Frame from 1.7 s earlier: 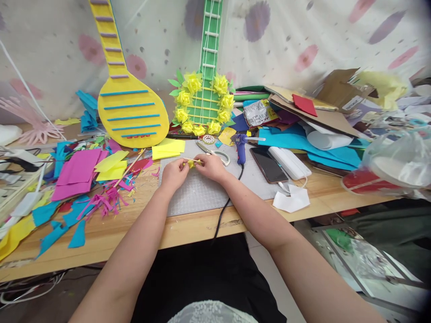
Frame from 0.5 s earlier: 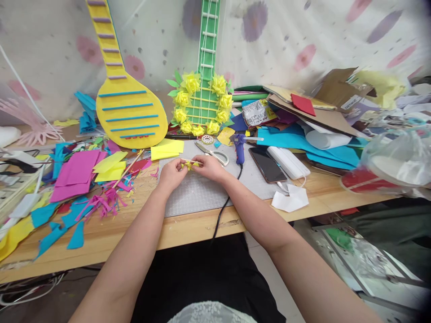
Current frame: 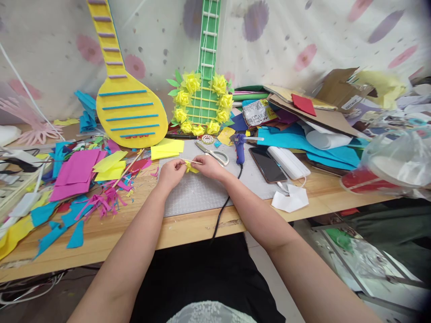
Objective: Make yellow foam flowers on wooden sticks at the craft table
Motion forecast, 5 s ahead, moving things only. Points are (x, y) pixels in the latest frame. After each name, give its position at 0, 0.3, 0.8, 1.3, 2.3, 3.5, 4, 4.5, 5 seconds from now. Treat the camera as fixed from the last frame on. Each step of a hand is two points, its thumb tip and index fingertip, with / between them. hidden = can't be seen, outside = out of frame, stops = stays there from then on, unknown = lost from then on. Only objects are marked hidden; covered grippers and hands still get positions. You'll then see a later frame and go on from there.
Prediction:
left hand: (185, 166)/(186, 168) (186, 164)/(186, 168) (192, 164)/(190, 166) (189, 162)/(187, 159) (190, 162)/(189, 161) stops

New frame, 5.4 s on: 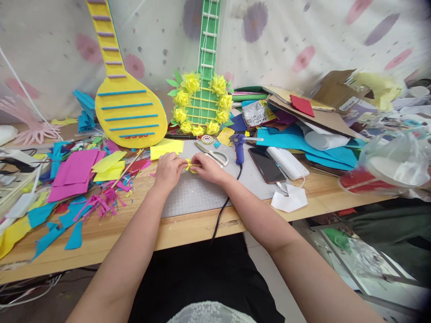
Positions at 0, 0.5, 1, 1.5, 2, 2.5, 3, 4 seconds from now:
yellow foam flower piece: (189, 165) (191, 161) (190, 161) (188, 158) stops
right hand: (192, 167)/(192, 165) (194, 160)/(195, 161) (192, 159)/(194, 160) stops

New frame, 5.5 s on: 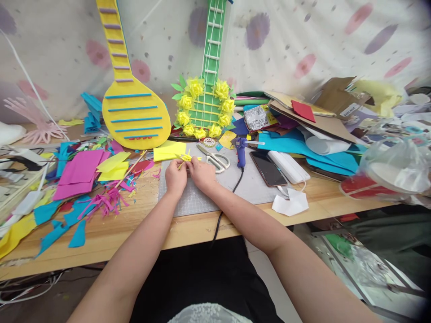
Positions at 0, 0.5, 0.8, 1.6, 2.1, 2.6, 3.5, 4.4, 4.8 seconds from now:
right hand: (187, 162)/(192, 164) (189, 161)/(192, 165) (187, 163)/(191, 164) (185, 163)/(188, 163) (187, 165)/(181, 160) (188, 165)/(181, 161) (187, 163)/(183, 162) (187, 162)/(189, 162) (186, 166)/(189, 167)

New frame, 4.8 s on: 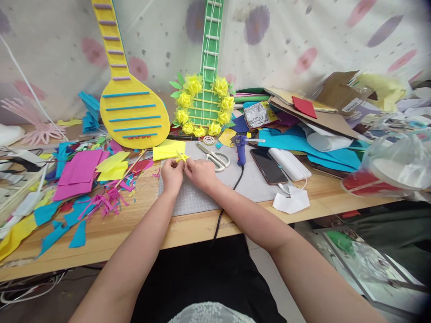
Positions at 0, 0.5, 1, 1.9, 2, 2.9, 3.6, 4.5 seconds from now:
yellow foam flower piece: (182, 157) (185, 156) (185, 157) (174, 154) (175, 154) (194, 152) (191, 155) (191, 155)
thin wooden stick: (178, 161) (180, 161) (180, 161) (164, 156) (165, 156) (182, 156) stops
left hand: (182, 161)/(180, 163) (186, 160)/(184, 159) (185, 160)/(184, 158) (169, 155)/(167, 153) (170, 155)/(169, 153) (184, 160)/(180, 156) (181, 158)/(181, 158) (184, 159)/(183, 155)
right hand: (186, 165)/(189, 166) (188, 162)/(190, 166) (187, 163)/(190, 165) (189, 169)/(191, 170) (194, 161)/(194, 164) (198, 159)/(199, 160) (195, 163)/(197, 164) (195, 162)/(199, 164)

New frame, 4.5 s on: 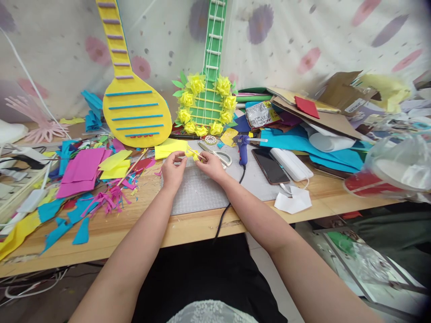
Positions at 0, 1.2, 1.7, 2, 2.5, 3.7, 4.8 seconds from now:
thin wooden stick: (185, 156) (188, 156) (188, 156) (188, 156) (191, 155) (194, 155) (195, 153)
right hand: (197, 161)/(201, 163) (196, 164)/(199, 165) (196, 164)/(199, 165) (195, 164)/(199, 166) (193, 163)/(198, 165) (193, 161)/(198, 164) (199, 158)/(196, 153)

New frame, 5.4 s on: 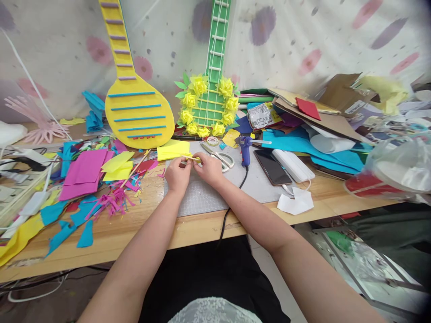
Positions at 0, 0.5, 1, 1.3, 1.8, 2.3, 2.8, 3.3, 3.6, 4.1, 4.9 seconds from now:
thin wooden stick: (192, 159) (194, 156) (196, 156) (193, 159) (194, 159) (198, 155) (202, 152) (200, 154) (198, 154) (197, 157) (206, 146)
right hand: (194, 161)/(193, 158) (198, 160)/(195, 157) (198, 161)/(196, 158) (197, 162)/(195, 159) (199, 162)/(194, 159) (197, 161)/(193, 162) (196, 155)/(194, 156) (194, 156)/(193, 159) (195, 157)/(194, 160) (194, 160)/(194, 164) (208, 147)/(206, 153)

